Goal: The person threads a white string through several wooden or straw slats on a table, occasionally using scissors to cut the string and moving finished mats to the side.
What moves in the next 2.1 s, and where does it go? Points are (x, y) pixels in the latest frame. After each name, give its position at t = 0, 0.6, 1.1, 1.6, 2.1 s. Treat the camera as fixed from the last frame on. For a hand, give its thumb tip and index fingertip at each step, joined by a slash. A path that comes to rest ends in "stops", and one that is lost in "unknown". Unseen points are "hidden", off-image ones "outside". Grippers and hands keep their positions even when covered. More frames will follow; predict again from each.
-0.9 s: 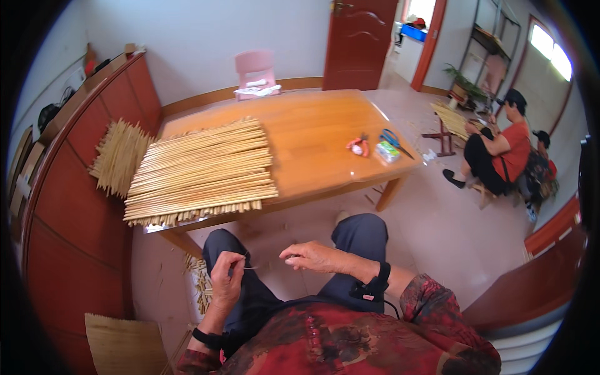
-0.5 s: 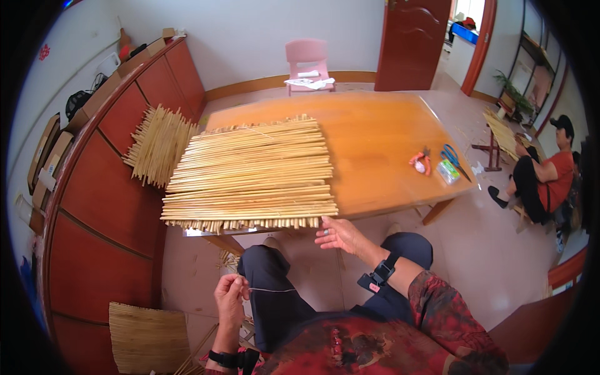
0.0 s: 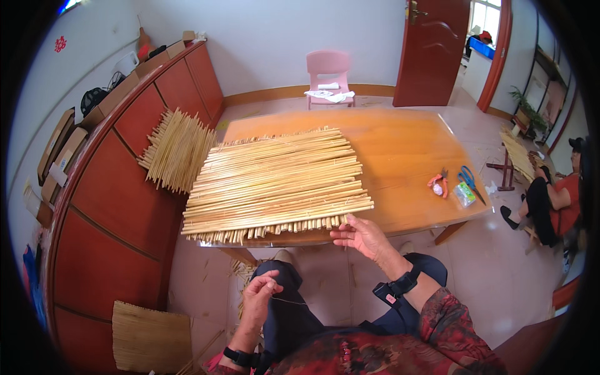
woven straw slat mat: (277, 186) (343, 203) (311, 197) (315, 194) (319, 198)
thin white string: (287, 301) (315, 280) hidden hidden hidden
left hand: (271, 282)/(274, 281) (281, 242)/(282, 241) (235, 282)/(235, 284) (185, 307)/(189, 307) (238, 304)/(240, 300)
right hand: (350, 219)/(342, 229) (361, 290)/(345, 292) (383, 266)/(377, 265) (365, 227)/(358, 231) (359, 230)/(350, 231)

